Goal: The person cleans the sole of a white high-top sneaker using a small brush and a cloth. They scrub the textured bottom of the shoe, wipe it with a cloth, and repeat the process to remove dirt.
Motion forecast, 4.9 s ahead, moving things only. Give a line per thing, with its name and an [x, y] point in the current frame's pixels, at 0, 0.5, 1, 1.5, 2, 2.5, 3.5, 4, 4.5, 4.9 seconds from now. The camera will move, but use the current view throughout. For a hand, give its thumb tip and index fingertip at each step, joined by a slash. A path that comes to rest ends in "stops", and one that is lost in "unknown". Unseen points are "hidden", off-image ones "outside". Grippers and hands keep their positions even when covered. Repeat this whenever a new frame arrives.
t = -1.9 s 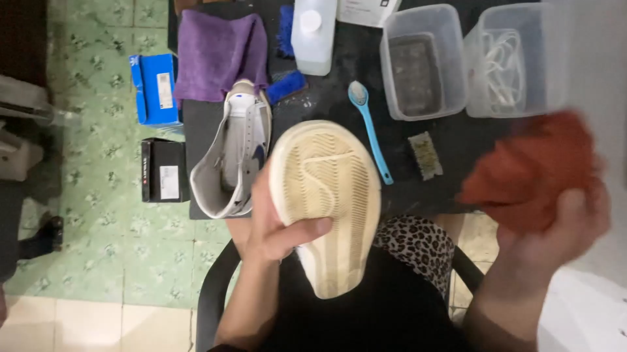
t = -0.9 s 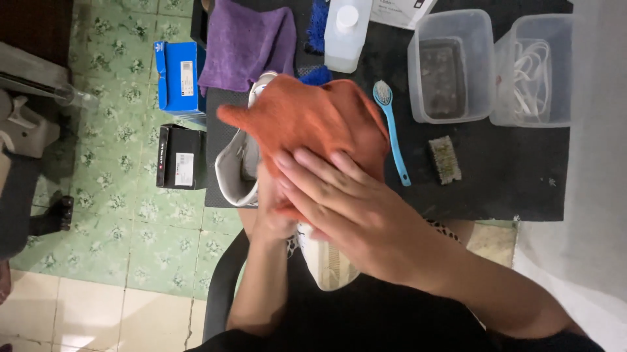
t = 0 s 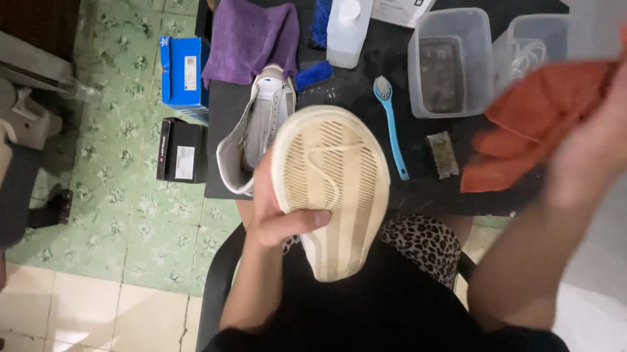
white high-top sneaker with cream sole: [331, 191] [332, 143] [344, 148] [356, 142] [342, 151] [340, 165] [344, 179] [323, 173] [348, 163] [335, 169]
orange cloth: [539, 122] [537, 149] stops
black block scrub brush: [443, 154] [443, 154] [456, 182] [452, 160] [473, 162] [457, 167] [487, 201] [439, 170] [431, 200] [436, 89]
left hand: [326, 216]/[325, 132] [300, 134]/[313, 83] [326, 133]/[332, 103] [386, 177]/[331, 100] [374, 169]/[314, 107] [370, 189]/[316, 127] [372, 214]/[317, 147] [356, 200]/[293, 136] [377, 186]/[319, 128] [366, 183]/[313, 138]
right hand: outside/[621, 31] [425, 161]/[456, 146] [408, 188]/[441, 168] [381, 184]/[431, 146] [468, 203]/[484, 120] [471, 249]/[513, 87] [461, 263]/[499, 173] [423, 174]/[451, 153] [387, 259]/[422, 199] [373, 155]/[400, 69]

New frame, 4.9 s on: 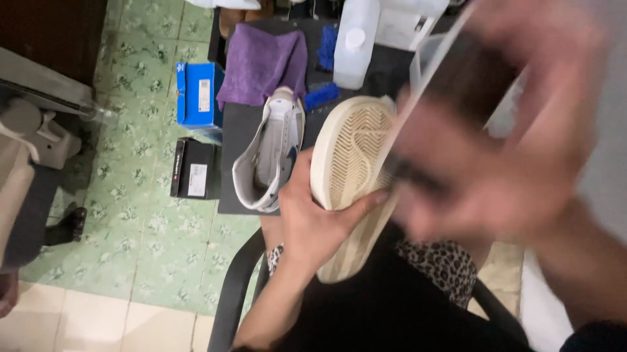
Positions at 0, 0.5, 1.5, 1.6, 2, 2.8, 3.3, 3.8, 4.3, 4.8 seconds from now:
white high-top sneaker with cream sole: [353, 181] [349, 185] [350, 152] [343, 150] [351, 150] [394, 142] [386, 133] [371, 140] [383, 117] [349, 146]
black block scrub brush: hidden [427, 53] [464, 152] [448, 148] [399, 159] [477, 162] [562, 143] [476, 87] [366, 165] [550, 8]
left hand: [383, 194]/[331, 152] [367, 196]/[324, 153] [361, 144]/[335, 106] [353, 137]/[328, 100] [351, 137]/[314, 101] [428, 211]/[344, 131] [404, 200]/[327, 120] [385, 211]/[326, 128] [374, 190]/[334, 128] [370, 207]/[310, 134]
right hand: [394, 166]/[418, 90] [383, 90]/[400, 48] [391, 165]/[401, 142] [387, 160]/[396, 138] [381, 173]/[386, 160] [435, 175]/[430, 166] [540, 192]/[499, 132] [390, 122]/[459, 51] [329, 208]/[321, 176] [464, 58]/[480, 20]

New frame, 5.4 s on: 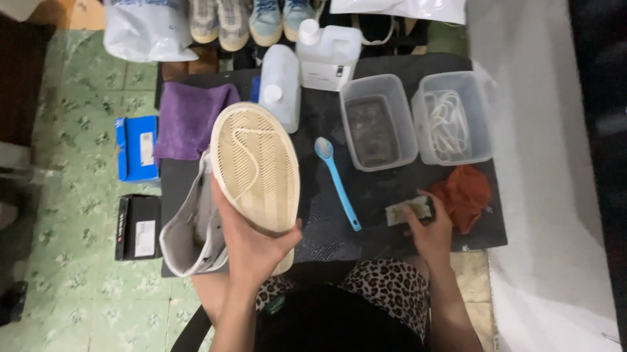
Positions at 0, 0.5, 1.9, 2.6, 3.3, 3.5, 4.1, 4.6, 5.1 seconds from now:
white high-top sneaker with cream sole: [258, 176] [259, 172] [323, 226] [288, 169] [301, 186] [297, 185] [313, 186] [306, 183] [304, 185]
orange cloth: [462, 196] [465, 192] [318, 187] [462, 241] [456, 210] stops
left hand: [298, 229]/[208, 166] [302, 218]/[223, 165] [337, 257]/[291, 191] [320, 228]/[236, 153] [334, 241]/[251, 176] [341, 237]/[248, 176] [348, 233]/[252, 187] [354, 234]/[250, 187] [319, 224]/[251, 190]
right hand: [407, 207]/[420, 191] [442, 205]/[463, 195] [326, 141]/[311, 116] [521, 228]/[485, 209] [332, 206]/[352, 145] [318, 211]/[355, 147] [316, 230]/[336, 166] [348, 228]/[373, 195] [316, 231]/[306, 223]

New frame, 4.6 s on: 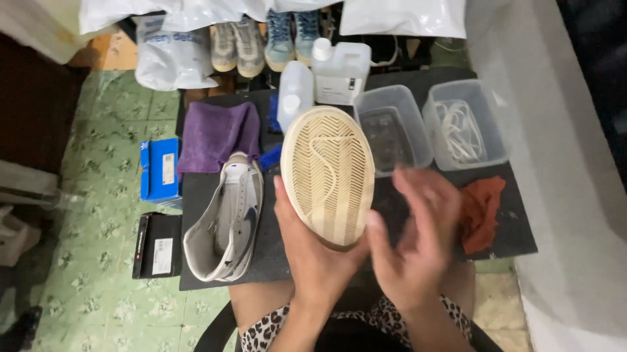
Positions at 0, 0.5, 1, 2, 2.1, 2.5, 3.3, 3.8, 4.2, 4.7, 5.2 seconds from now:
white high-top sneaker with cream sole: [328, 178] [326, 179] [325, 179] [305, 195] [296, 201] [278, 213] [290, 217] [315, 207] [332, 235] [319, 196] [316, 201]
orange cloth: [480, 212] [480, 212] [480, 212] [480, 212] [480, 212] [477, 209] [520, 217] [331, 238] [314, 136] [375, 270] [383, 231]
left hand: [377, 229]/[273, 183] [343, 217]/[275, 185] [337, 217]/[276, 193] [355, 249]/[260, 201] [349, 251]/[254, 205] [334, 258]/[237, 217] [336, 266]/[243, 213] [334, 255]/[280, 214] [356, 284]/[294, 212] [345, 266]/[260, 185] [357, 266]/[277, 190]
right hand: [374, 213]/[397, 178] [341, 220]/[331, 212] [334, 222]/[324, 214] [449, 208]/[403, 214] [421, 202]/[403, 218] [483, 202]/[498, 205] [556, 224]/[548, 232] [307, 290]/[288, 258] [336, 181]/[312, 155] [408, 273]/[380, 267] [402, 236]/[391, 196]

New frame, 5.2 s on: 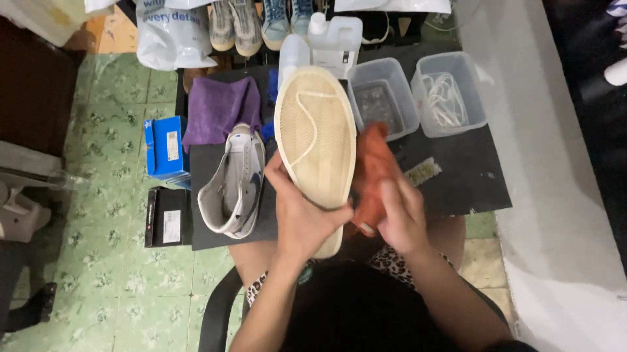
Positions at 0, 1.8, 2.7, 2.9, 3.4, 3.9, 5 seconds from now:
white high-top sneaker with cream sole: [315, 152] [312, 72] [321, 89] [330, 97] [303, 104] [262, 104] [265, 116]
orange cloth: [372, 176] [406, 174] [450, 161] stops
light blue long-handled brush: hidden hidden hidden hidden hidden [342, 141] [347, 182]
left hand: [351, 206]/[281, 143] [317, 179]/[268, 129] [342, 177]/[286, 138] [342, 181]/[292, 138] [313, 114]/[311, 98] [277, 108]/[259, 92] [275, 122]/[254, 105]
right hand: [388, 180]/[379, 149] [431, 161]/[429, 162] [352, 141]/[357, 96] [344, 123]/[346, 98] [334, 146]/[337, 102] [346, 162]/[357, 152] [374, 216]/[369, 200]

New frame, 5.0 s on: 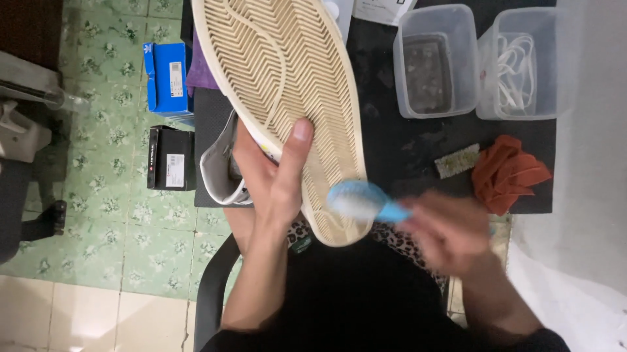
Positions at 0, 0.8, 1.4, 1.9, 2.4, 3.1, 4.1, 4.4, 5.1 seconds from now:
white high-top sneaker with cream sole: [294, 103] [287, 95] [275, 95] [245, 99] [234, 98] [271, 89] [306, 60] [304, 61] [267, 70]
light blue long-handled brush: [392, 211] [397, 226] [380, 216] [406, 215] [485, 168] [411, 171] [453, 155] [453, 159] [411, 173]
left hand: [308, 118]/[280, 79] [300, 115]/[267, 77] [287, 119]/[264, 82] [263, 123]/[228, 79] [250, 119]/[223, 79] [303, 109]/[259, 75] [418, 179]/[287, 94] [400, 178]/[281, 98] [349, 179]/[210, 104]
right hand: [406, 229]/[404, 211] [397, 236]/[398, 220] [380, 226]/[378, 222] [405, 227]/[403, 214] [481, 175]/[485, 206] [402, 180]/[405, 190] [400, 197]/[423, 190] [427, 206]/[427, 197] [414, 180]/[421, 201]

